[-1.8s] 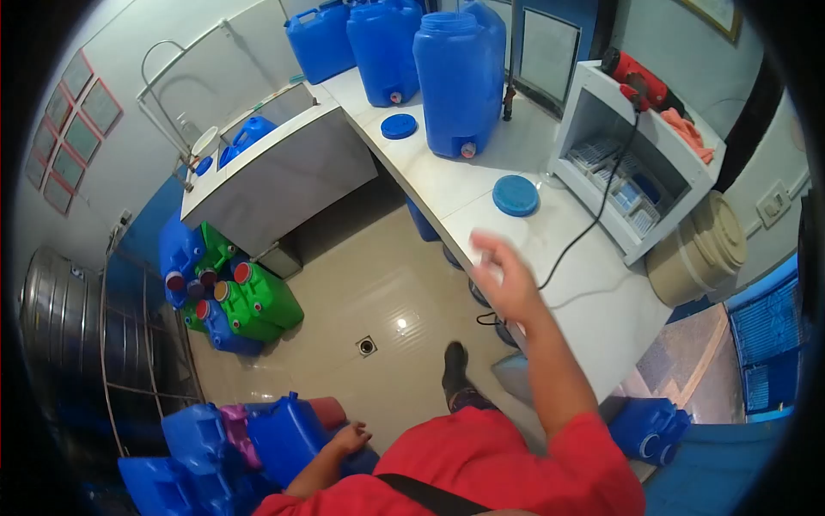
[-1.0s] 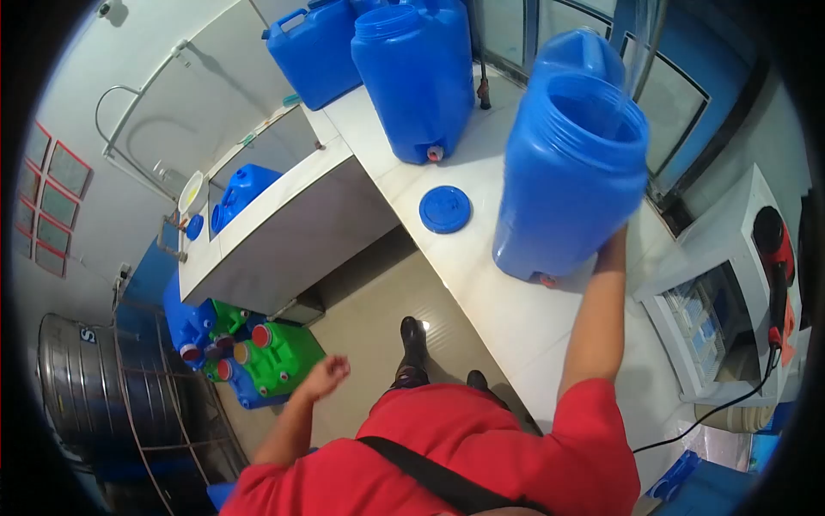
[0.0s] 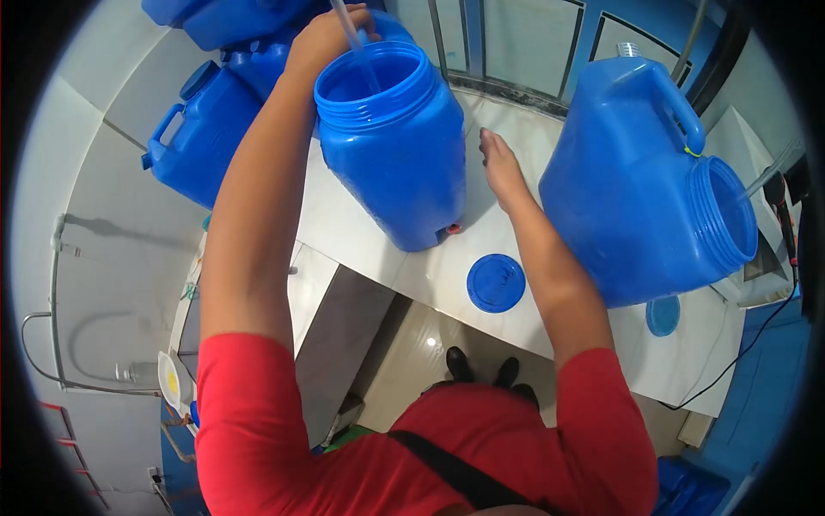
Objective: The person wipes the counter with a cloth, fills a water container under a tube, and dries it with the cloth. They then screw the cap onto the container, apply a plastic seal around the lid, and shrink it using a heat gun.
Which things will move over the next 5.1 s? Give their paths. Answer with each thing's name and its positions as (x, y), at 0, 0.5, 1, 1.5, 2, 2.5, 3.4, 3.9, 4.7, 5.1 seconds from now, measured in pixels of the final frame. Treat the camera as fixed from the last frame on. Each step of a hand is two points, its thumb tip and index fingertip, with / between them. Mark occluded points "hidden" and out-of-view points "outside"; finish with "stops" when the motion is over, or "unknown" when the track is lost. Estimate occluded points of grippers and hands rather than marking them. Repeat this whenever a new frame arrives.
pink cloth: (793, 232) (793, 232) (793, 232) (786, 218) hidden (662, 377) (544, 337) (568, 347) (609, 368) (515, 377)
left hand: (375, 39)/(368, 32) (354, 40)/(358, 23) (322, 171)/(315, 150) (464, 362)/(457, 338) (447, 321)/(436, 295) (393, 239)/(384, 214) (230, 273)/(228, 268) (445, 309)/(469, 287) (610, 359)/(604, 340) (527, 380)/(523, 371)
right hand: (487, 133)/(479, 133) (481, 91)/(449, 102) unknown

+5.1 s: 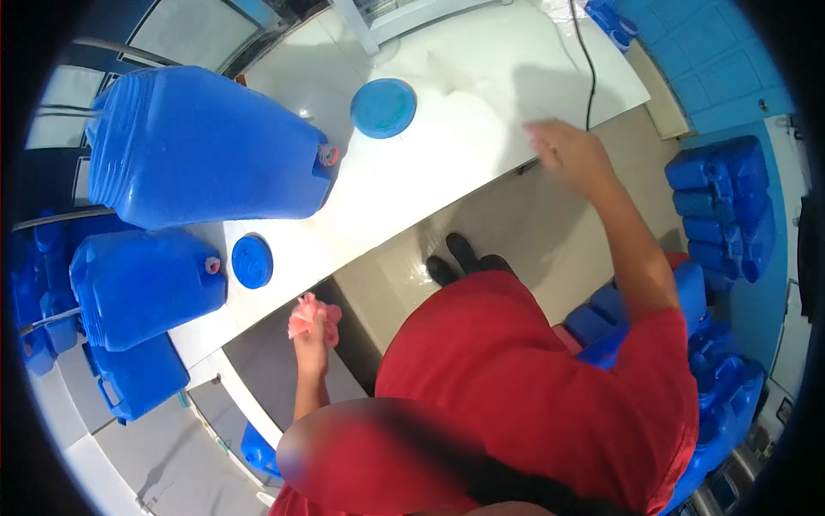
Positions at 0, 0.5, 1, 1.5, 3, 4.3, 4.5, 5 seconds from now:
pink cloth: (313, 319) (358, 301) (423, 296) (442, 321) (421, 308) (273, 390) (240, 413) (337, 415)
left hand: (326, 310)/(325, 302) (370, 289)/(360, 278) (436, 283)/(427, 284) (454, 306)/(445, 305) (438, 295)/(433, 292) (219, 410)/(214, 390) (176, 446)/(171, 428) (312, 395)/(247, 382)
right hand: (538, 145)/(533, 124) (460, 112)/(443, 89) (511, 53)/(505, 34) (544, 21)/(544, 10) (617, 46)/(622, 47) (343, 349)/(341, 317) (348, 351)/(321, 316) (261, 418)/(253, 389)

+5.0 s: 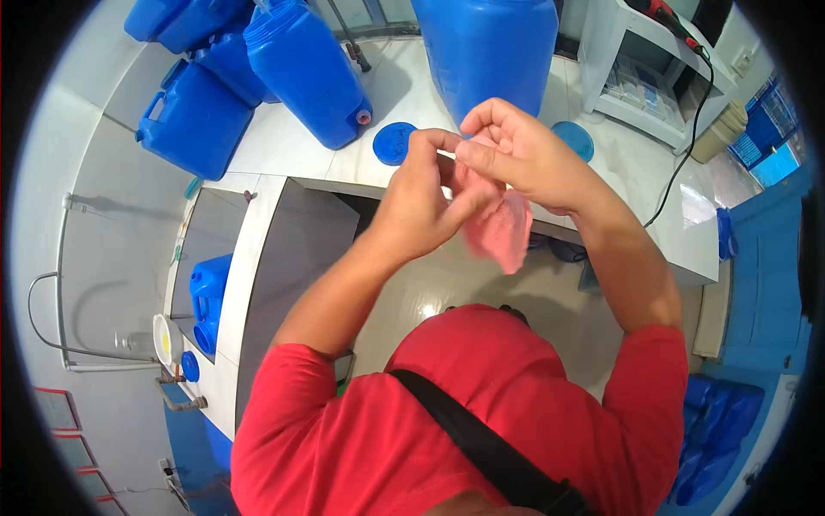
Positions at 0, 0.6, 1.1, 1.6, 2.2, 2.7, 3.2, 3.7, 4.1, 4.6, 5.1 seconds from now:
pink cloth: (496, 222) (488, 165) (522, 173) (525, 204) (500, 187) (450, 170) (407, 234) (416, 216) (404, 240) (395, 222) (388, 228)
left hand: (490, 196)/(452, 143) (481, 134)/(485, 134) (454, 177)/(431, 162) (516, 204)/(512, 162) (496, 214)/(485, 191) (469, 248)/(472, 226) (426, 244)/(428, 249) (421, 225)/(421, 221) (416, 240)/(427, 237) (405, 236)/(391, 212) (378, 238)/(374, 231)
right hand: (466, 156)/(466, 145) (513, 108)/(514, 130) (571, 102)/(566, 111) (508, 172)/(516, 183) (499, 213)/(510, 166) (457, 126)/(440, 115) (444, 248)/(423, 230) (422, 205)/(428, 202) (435, 242)/(416, 208) (407, 229)/(405, 224) (396, 251)/(393, 242)

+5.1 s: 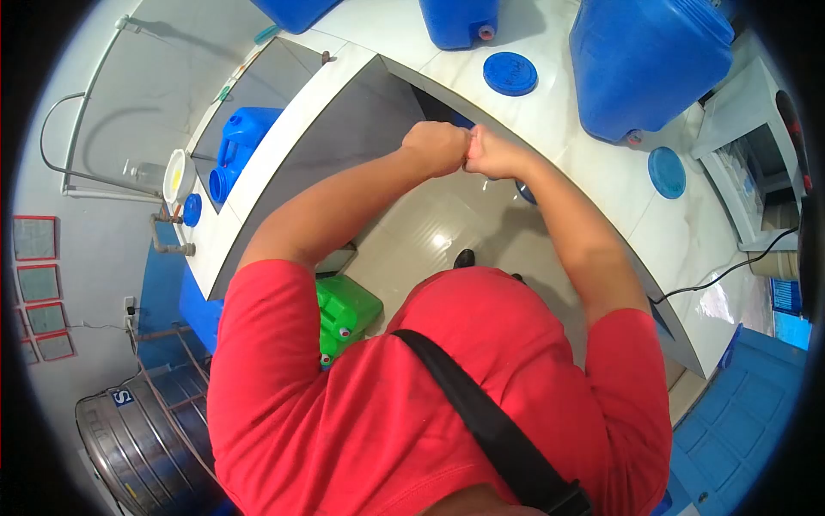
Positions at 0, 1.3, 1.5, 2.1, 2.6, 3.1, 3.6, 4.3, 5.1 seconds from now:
pink cloth: (470, 148) (472, 142) (478, 147) (568, 129) (647, 152) (648, 156) (624, 150) (564, 181) (615, 199)
left hand: (456, 153)/(454, 144) (466, 143)/(448, 142) (472, 145)/(456, 140) (547, 113)/(546, 114) (656, 134)/(650, 113) (660, 98)/(649, 84) (558, 148)/(557, 129) (525, 142)/(528, 121) (585, 139)/(576, 147)
right hand: (469, 175)/(467, 164) (469, 146)/(471, 154) (471, 151)/(472, 152) (599, 130)/(598, 122) (685, 128)/(683, 136) (672, 142)/(663, 137) (687, 146)/(677, 148) (615, 186)/(603, 173) (656, 199)/(648, 204)

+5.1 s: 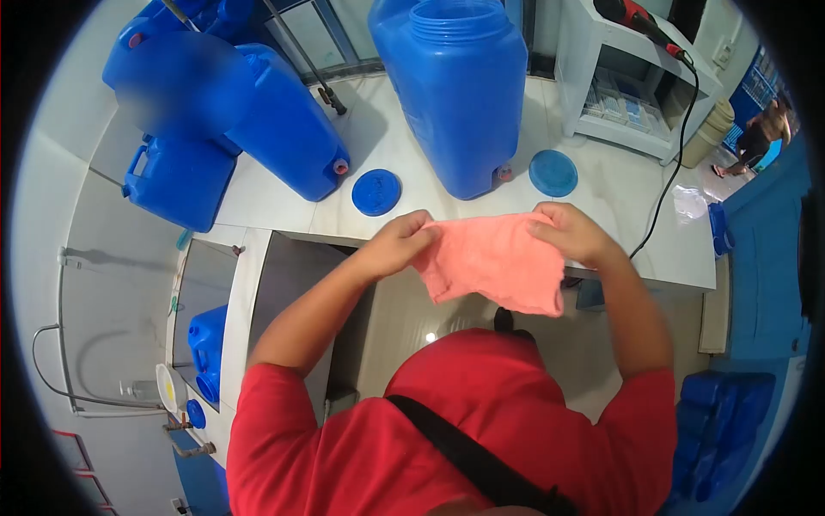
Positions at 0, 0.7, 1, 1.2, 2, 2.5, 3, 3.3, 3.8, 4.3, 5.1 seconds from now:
pink cloth: (494, 261) (540, 146) (472, 73) (481, 179) (524, 118) (517, 48) (490, 19) (521, 146) outside (513, 39) (439, 171)
left hand: (438, 232)/(438, 241) (425, 67)/(410, 46) outside outside outside outside outside outside outside/(395, 0) outside/(396, 5) (314, 50)/(347, 42)
right hand: (529, 233)/(529, 238) (530, 158)/(525, 110) (442, 118)/(432, 86) (469, 207)/(453, 190) (524, 61)/(498, 65) (506, 31)/(482, 43) (492, 7)/(463, 13) (507, 88)/(487, 102) outside (513, 7)/(478, 2) (435, 188)/(418, 168)

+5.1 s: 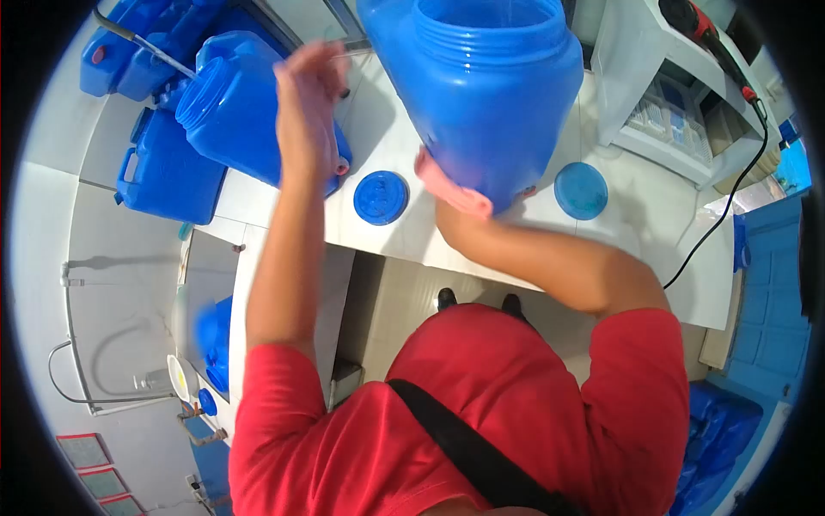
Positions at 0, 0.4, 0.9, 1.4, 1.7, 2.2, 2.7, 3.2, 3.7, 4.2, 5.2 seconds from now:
pink cloth: (451, 187) (442, 147) (369, 27) (396, 23) (387, 28) (428, 86) (445, 185) (397, 105) (493, 196) (574, 142) (579, 77)
left hand: (273, 70)/(326, 43) (402, 273)/(360, 180) (348, 19)/(376, 15) (416, 23)/(432, 3) (404, 42)/outside (461, 121)/(444, 61) (414, 156)/(425, 138) (391, 92)/(418, 90) (521, 231)/(496, 185) (401, 111)/(348, 58) unknown
right hand: (446, 208)/(427, 183) (426, 201)/(402, 158) (570, 96)/(596, 50) (573, 92)/(591, 51) (569, 95)/(583, 50) (572, 97)/(582, 52) (572, 96)/(581, 52) (569, 97)/(579, 50) (561, 168)/(555, 144) (554, 158)/(556, 117) (579, 91)/(574, 55)

